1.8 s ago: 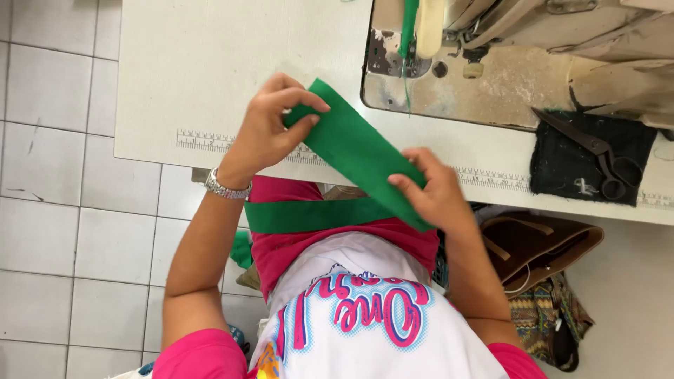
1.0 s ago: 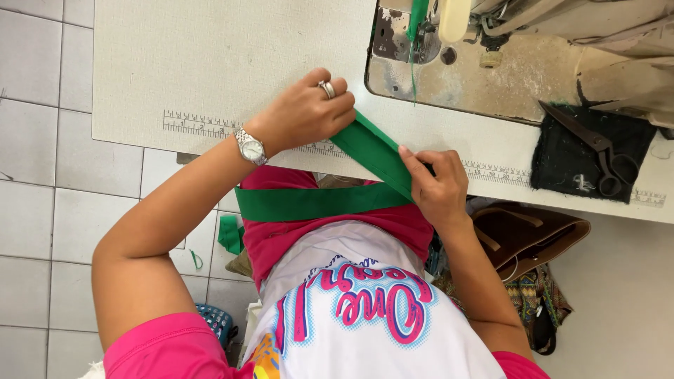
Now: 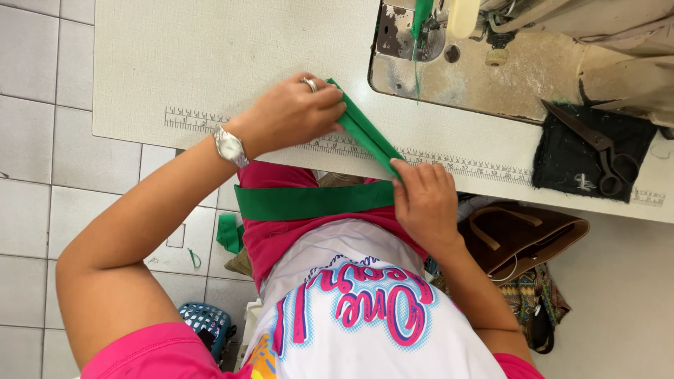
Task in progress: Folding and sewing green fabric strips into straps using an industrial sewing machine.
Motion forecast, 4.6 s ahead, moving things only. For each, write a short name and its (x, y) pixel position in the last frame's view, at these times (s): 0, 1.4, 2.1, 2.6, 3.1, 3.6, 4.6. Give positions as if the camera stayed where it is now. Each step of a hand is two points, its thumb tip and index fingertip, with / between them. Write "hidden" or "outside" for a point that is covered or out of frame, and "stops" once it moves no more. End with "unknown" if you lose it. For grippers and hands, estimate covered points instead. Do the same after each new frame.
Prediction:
green fabric strip: (371, 139) (356, 150) (406, 125) (411, 121) (414, 122) (418, 150) (400, 149)
left hand: (346, 129)/(338, 112) (357, 119)/(352, 94) (424, 88)/(417, 53) (427, 70)/(419, 42) (413, 53)/(422, 11) (415, 208)/(408, 214) (379, 216)/(378, 216)
right hand: (395, 180)/(395, 161) (362, 191)/(363, 185) (446, 75)/(424, 64) (443, 76)/(422, 61) (434, 100)/(444, 87) (432, 176)/(419, 153) (390, 182)/(389, 182)

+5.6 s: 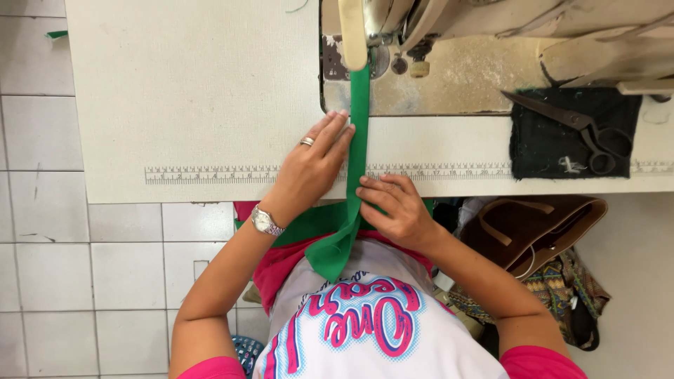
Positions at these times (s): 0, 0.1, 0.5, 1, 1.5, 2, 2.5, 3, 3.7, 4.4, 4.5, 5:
green fabric strip: (357, 163) (358, 161) (355, 147) (353, 147) (349, 143) (351, 156) (353, 150) (352, 168) (356, 149) (356, 141) (362, 134) (342, 173)
left hand: (346, 148)/(355, 128) (354, 151)/(364, 128) (357, 180)/(374, 173) (365, 199)/(362, 189) (356, 201)/(361, 190) (348, 201)/(345, 199) (358, 199)/(358, 192) (365, 141)/(366, 118) (358, 115)/(365, 105) (358, 98)/(340, 87) (376, 165)/(343, 151) (350, 214)/(338, 205)
right hand: (357, 206)/(360, 209) (360, 207)/(361, 209) (357, 196)/(354, 201) (387, 119)/(370, 98) (364, 171)/(351, 147) (366, 204)/(349, 186) (365, 193)/(357, 189) (371, 188)/(359, 190) (382, 145)/(364, 141) (387, 106)/(367, 96) (387, 108)/(368, 98) (350, 182)/(346, 176)

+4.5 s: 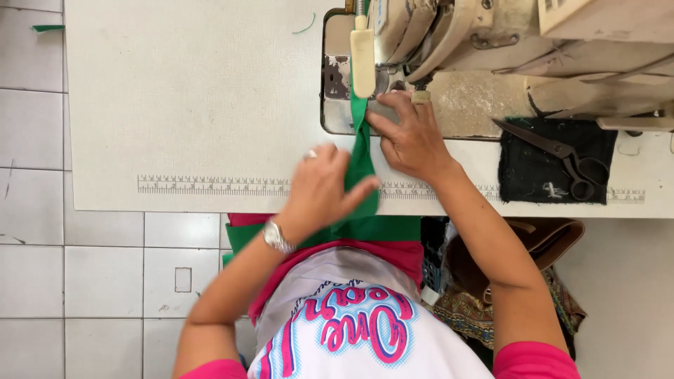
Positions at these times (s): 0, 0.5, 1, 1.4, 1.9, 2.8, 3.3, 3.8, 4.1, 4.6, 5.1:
green fabric strip: (361, 153) (342, 192) (358, 164) (359, 162) (359, 138) (372, 161) (354, 174) (350, 182) (353, 165) (355, 163) (358, 130)
left hand: (376, 185)/(343, 169) (348, 232)/(336, 222) (358, 228)/(354, 222) (357, 232)/(361, 216) (360, 205)/(363, 188) (367, 131)/(355, 115) (360, 216)/(356, 194) (340, 238)/(333, 243) (350, 234)/(344, 230) (349, 237)/(354, 224) (355, 200)/(365, 185)
right hand: (386, 129)/(370, 118) (350, 201)/(348, 195) (356, 210)/(357, 208) (357, 218)/(359, 219) (364, 186)/(366, 189) (365, 118)/(364, 116) (364, 134)/(360, 110) (352, 202)/(345, 196) (348, 213)/(347, 209) (354, 223)/(353, 222) (362, 187)/(363, 191)

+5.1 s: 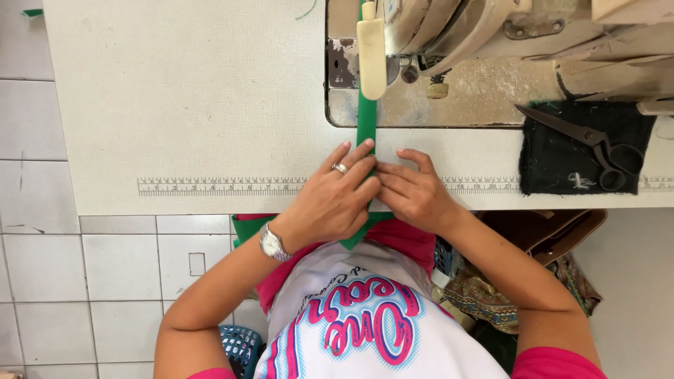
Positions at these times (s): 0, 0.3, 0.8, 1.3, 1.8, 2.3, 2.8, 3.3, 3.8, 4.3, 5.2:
green fabric strip: (366, 126) (368, 113) (363, 157) (389, 165) (354, 179) (366, 144) (369, 127) (369, 121) (374, 176) (372, 159) (358, 163)
left hand: (364, 202)/(375, 186) (367, 171)/(380, 152) (359, 118)/(369, 104) (384, 198)/(368, 165) (351, 217)/(339, 206) (367, 216)/(369, 200) (366, 202)/(376, 184) (366, 191)/(377, 173) (365, 159)/(374, 139) (372, 118)/(371, 98) (364, 206)/(352, 192)
right hand: (371, 188)/(373, 191) (374, 163)/(378, 169) (372, 113)/(371, 115) (375, 110)/(371, 108) (364, 192)/(361, 188) (364, 209)/(365, 204) (372, 197)/(375, 197) (375, 180)/(377, 182) (375, 141)/(376, 144) (374, 109)/(379, 113) (364, 190)/(360, 187)

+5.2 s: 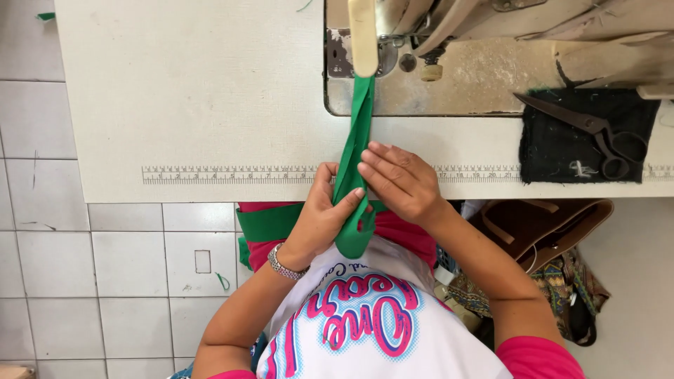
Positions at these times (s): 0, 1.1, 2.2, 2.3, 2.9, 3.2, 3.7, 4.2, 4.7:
green fabric strip: (355, 147) (365, 99) (365, 106) (365, 105) (350, 68) (347, 63) (366, 104) (355, 157) (364, 164)
left hand: (362, 191)/(350, 177) (366, 157)/(369, 139) (343, 19)/(348, 15) outside outside outside (343, 97)/(312, 112) (355, 214)/(340, 192) (352, 219)/(348, 211)
right hand: (360, 173)/(356, 169) (372, 143)/(373, 146) (380, 91)/(374, 87) (379, 92)/(372, 88) (369, 84)/(367, 80) (368, 86)/(367, 80) (373, 97)/(363, 81) (374, 167)/(372, 148) (364, 207)/(361, 206)

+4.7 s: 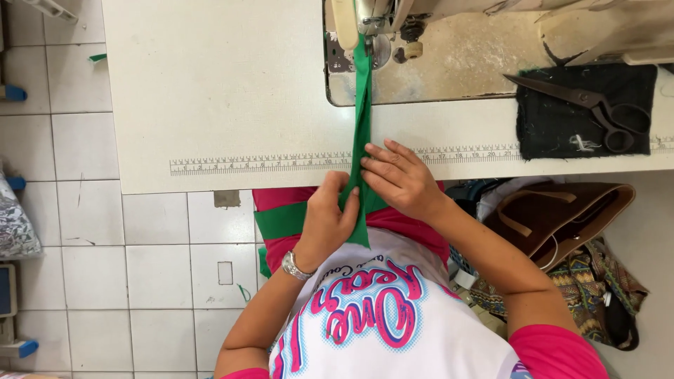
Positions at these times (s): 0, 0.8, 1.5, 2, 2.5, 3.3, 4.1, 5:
green fabric strip: (361, 137) (365, 113) (365, 126) (354, 119) (353, 97) (356, 95) (362, 91) (361, 93)
left hand: (355, 191)/(350, 184) (360, 196)/(364, 181) (368, 99)/(373, 78) (358, 82)/(367, 73) (348, 73)/(352, 67) (360, 140)/(351, 133) (361, 153)/(364, 149) (364, 151)/(367, 147)
right hand: (363, 174)/(360, 175) (365, 172)/(366, 175) (366, 143)/(373, 147) (362, 101)/(362, 107) (359, 89)/(363, 90) (362, 144)/(359, 128) (365, 152)/(362, 154) (362, 153)/(364, 159)

